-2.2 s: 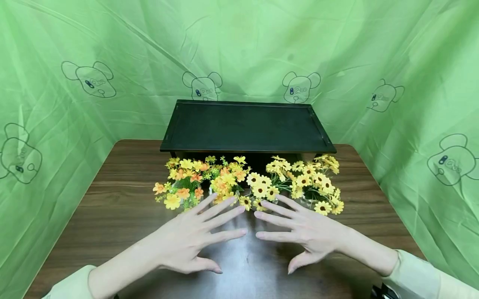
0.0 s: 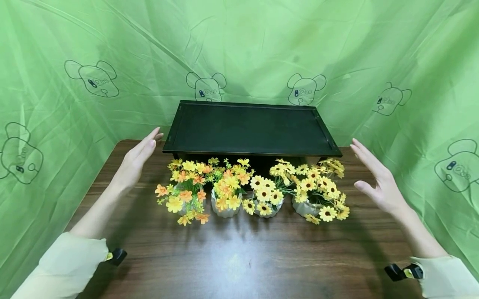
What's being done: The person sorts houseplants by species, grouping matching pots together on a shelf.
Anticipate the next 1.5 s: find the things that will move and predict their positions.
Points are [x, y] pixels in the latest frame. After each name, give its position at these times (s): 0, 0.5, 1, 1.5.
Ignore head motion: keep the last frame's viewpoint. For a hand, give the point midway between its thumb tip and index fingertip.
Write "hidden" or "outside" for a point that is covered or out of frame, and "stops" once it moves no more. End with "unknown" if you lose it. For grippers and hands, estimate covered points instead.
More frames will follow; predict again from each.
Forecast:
left hand: [153, 134] [158, 141] [166, 147] [167, 147]
right hand: [355, 164] [370, 163] [360, 173] [347, 184]

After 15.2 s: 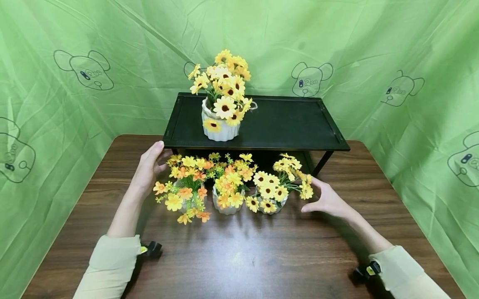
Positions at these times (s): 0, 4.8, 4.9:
white pot of yellow daisies: [275, 185] hidden [314, 123]

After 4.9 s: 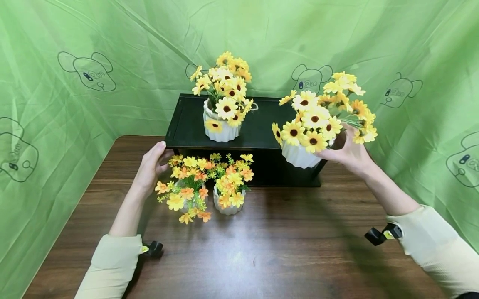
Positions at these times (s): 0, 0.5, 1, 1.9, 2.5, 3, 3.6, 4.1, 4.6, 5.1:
white pot of yellow daisies: [314, 124] [309, 109] [304, 100] [297, 102] stops
right hand: [328, 134] [314, 119] [307, 116] [300, 119] [298, 117] [298, 117] [298, 116] [298, 114] [298, 114] [308, 113]

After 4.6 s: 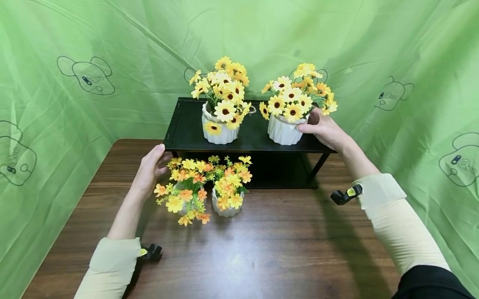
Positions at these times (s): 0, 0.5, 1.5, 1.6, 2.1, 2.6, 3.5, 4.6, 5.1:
right hand: [295, 117] [305, 116] [323, 135] [324, 137] [314, 155] [284, 172] [259, 181] [239, 191] [233, 194]

